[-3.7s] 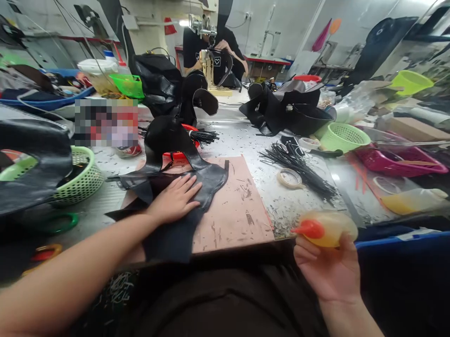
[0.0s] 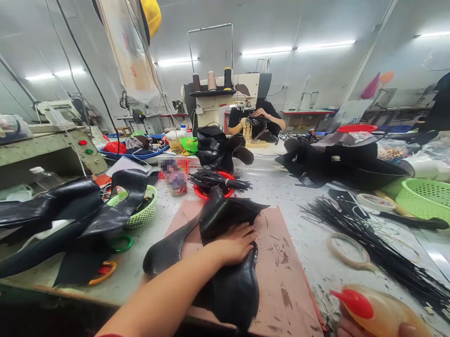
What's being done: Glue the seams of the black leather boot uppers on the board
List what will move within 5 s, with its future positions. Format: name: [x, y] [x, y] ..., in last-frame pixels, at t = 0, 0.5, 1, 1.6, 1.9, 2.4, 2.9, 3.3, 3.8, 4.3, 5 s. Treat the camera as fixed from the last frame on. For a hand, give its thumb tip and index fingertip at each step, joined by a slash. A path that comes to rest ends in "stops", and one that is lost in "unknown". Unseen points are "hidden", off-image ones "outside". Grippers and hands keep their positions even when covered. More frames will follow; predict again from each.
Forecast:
glue squeeze bottle with red nozzle: hidden [322, 231] [295, 206] [292, 203] [292, 202] [291, 203] [290, 204] [289, 208] [290, 208] [292, 218] [294, 223]
black leather boot upper: [214, 248] [214, 242] [217, 235] [219, 233] [219, 233] [219, 233] [218, 233] [218, 234] [218, 234] [217, 232] [216, 231]
left hand: [252, 247]/[257, 235] [249, 227]/[253, 222] [250, 223]/[251, 211] [251, 224]/[251, 211] [251, 224]/[251, 211] [251, 224]/[251, 211] [251, 224]/[251, 210] [251, 224]/[251, 210] [251, 223]/[251, 210] [252, 234]/[250, 209] [253, 241]/[251, 210]

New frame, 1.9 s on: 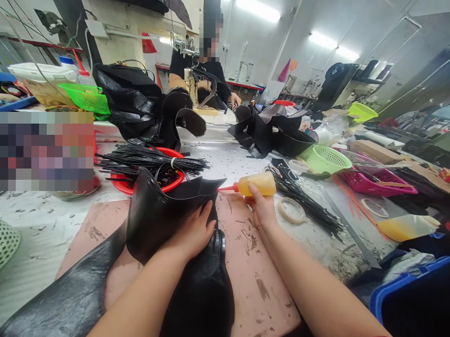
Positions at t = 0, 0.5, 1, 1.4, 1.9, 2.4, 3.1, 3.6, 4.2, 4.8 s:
glue squeeze bottle with red nozzle: [255, 185] [254, 186] [254, 188] [254, 193] [255, 193] [260, 205] [263, 211] [265, 215] [272, 225] [275, 240]
left hand: [212, 220]/[209, 202] [212, 221]/[209, 202] [213, 221]/[209, 202] [213, 221]/[209, 201] [212, 221]/[209, 201] [215, 235]/[208, 201] [219, 243]/[209, 202] [221, 262]/[214, 201] [224, 279]/[211, 236] [220, 307]/[208, 231]
right hand: [250, 184]/[253, 183] [251, 184]/[254, 183] [249, 187]/[251, 185] [251, 193]/[254, 189] [251, 193]/[253, 189] [256, 204]/[260, 199] [260, 211]/[262, 206] [262, 216]/[265, 209] [266, 230]/[267, 221] [270, 248]/[271, 234]

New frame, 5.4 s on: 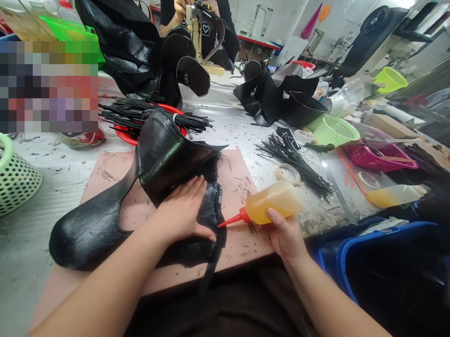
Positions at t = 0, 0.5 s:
right hand: [267, 208]/[268, 201] [270, 218]/[272, 209]

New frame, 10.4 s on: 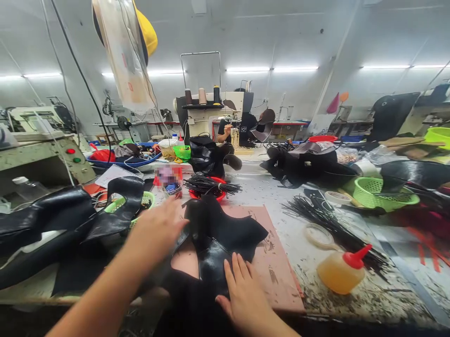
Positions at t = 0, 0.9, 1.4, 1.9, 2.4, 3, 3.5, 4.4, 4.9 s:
glue squeeze bottle with red nozzle: [341, 271] [341, 271] [341, 271] [341, 271] [341, 251] [337, 248] [312, 201] [277, 197] [276, 197]
black leather boot upper: [207, 248] [214, 243] [209, 240] [208, 240] [214, 221] [213, 231] [216, 233] [216, 229] [216, 229]
left hand: [187, 225]/[184, 208] [251, 261]/[252, 235] [247, 236]/[250, 225] [248, 234]/[248, 222] [247, 226]/[243, 213] [246, 227]/[244, 217] [246, 234]/[244, 219] stops
right hand: [216, 296]/[224, 261] [251, 225]/[248, 213] [237, 299]/[232, 268] [239, 309]/[229, 299] [315, 254]/[311, 247] [322, 248]/[317, 249] [319, 196]/[312, 195] [274, 197]/[279, 198] [273, 198]/[276, 198]

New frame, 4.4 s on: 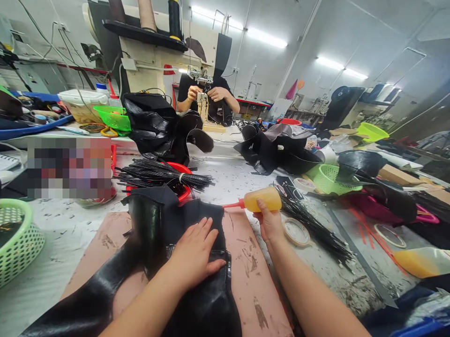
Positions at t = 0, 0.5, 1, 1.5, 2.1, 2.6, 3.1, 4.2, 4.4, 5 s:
glue squeeze bottle with red nozzle: [262, 200] [260, 200] [260, 202] [261, 204] [261, 211] [268, 224] [273, 235] [284, 270] [290, 276] [303, 298]
black leather boot upper: [172, 257] [172, 258] [172, 257] [172, 257] [170, 260] [171, 260] [171, 262] [163, 272] stops
right hand: [257, 199]/[260, 198] [256, 201]/[256, 198] [255, 205]/[257, 200] [257, 206]/[258, 202] [258, 212]/[258, 208] [264, 225]/[266, 218] [271, 238]/[271, 227] [284, 276]/[283, 254] [290, 284]/[288, 255] [306, 310]/[299, 269]

